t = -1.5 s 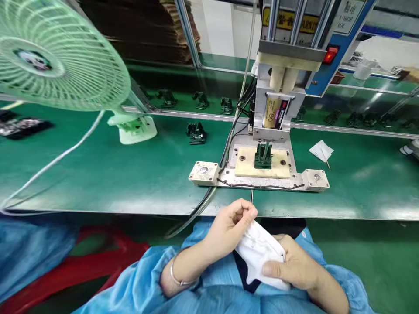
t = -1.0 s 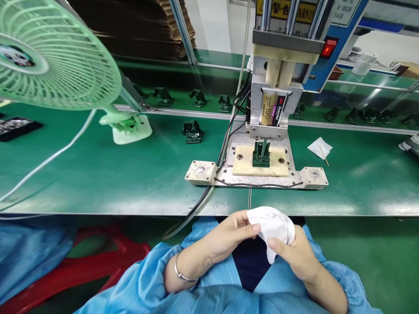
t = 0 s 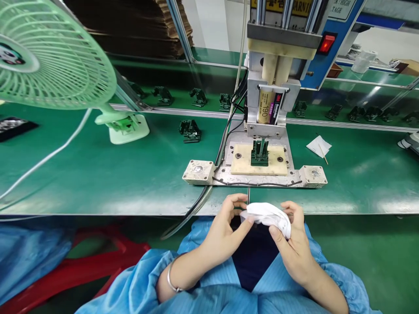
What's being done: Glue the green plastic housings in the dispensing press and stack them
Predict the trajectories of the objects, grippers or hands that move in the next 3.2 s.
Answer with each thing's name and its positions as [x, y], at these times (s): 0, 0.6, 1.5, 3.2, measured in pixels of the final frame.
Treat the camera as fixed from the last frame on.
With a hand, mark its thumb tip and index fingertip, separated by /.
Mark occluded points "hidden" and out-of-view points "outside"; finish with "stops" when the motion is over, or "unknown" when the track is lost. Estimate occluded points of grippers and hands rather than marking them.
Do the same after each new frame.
white wiping cloth: [267, 215] [287, 239] [340, 180] [289, 268]
green plastic housing: [259, 154] [259, 154] [260, 152] [257, 237]
left hand: [252, 215]/[246, 199] [270, 252]/[276, 257] [267, 159]/[262, 145] [261, 277]/[258, 215]
right hand: [272, 226]/[268, 219] [288, 215]/[275, 220] [334, 173]/[335, 174] [281, 257]/[278, 275]

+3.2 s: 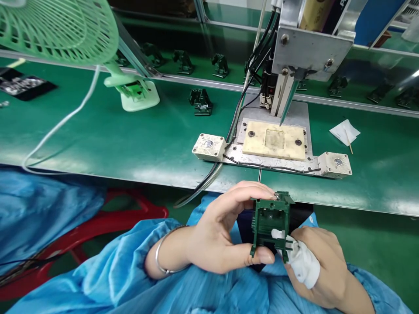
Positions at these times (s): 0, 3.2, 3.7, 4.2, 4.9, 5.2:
white wiping cloth: [302, 261] hidden [350, 168] [349, 173] [352, 172] [352, 173]
green plastic housing: hidden hidden hidden [208, 65] [271, 145] [275, 134]

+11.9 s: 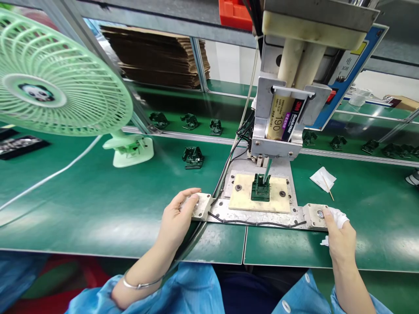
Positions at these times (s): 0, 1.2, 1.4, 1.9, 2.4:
white wiping cloth: [338, 217] [336, 217] [337, 218] [323, 257] outside
green plastic housing: [261, 188] [260, 194] [253, 222] outside outside
left hand: [198, 193]/[199, 192] [272, 193]/[267, 191] [269, 208]/[246, 221] outside/[244, 295] outside

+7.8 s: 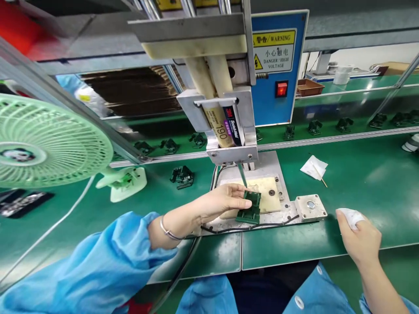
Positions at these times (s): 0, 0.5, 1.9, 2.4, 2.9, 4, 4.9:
white wiping cloth: [352, 217] [354, 217] [305, 163] [321, 171] [346, 183] [338, 203] [342, 210]
green plastic housing: [249, 207] [249, 193] stops
green plastic housing: hidden hidden hidden hidden [314, 189] [165, 211] [182, 203]
left hand: [253, 204]/[250, 192] [251, 206]/[246, 179] unknown
right hand: [337, 212]/[338, 219] [340, 212]/[348, 226] [293, 164]/[299, 173] unknown

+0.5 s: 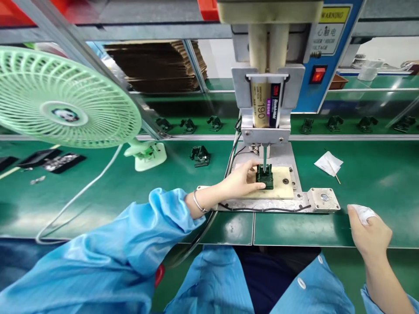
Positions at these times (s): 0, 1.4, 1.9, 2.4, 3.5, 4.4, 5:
white wiping cloth: [363, 214] [322, 156] [339, 164] [367, 178] [348, 198] [352, 206] [357, 208]
green plastic housing: hidden hidden hidden [331, 181] [185, 183] [200, 178] [200, 178]
right hand: [350, 207]/[356, 222] [309, 155]/[313, 165] unknown

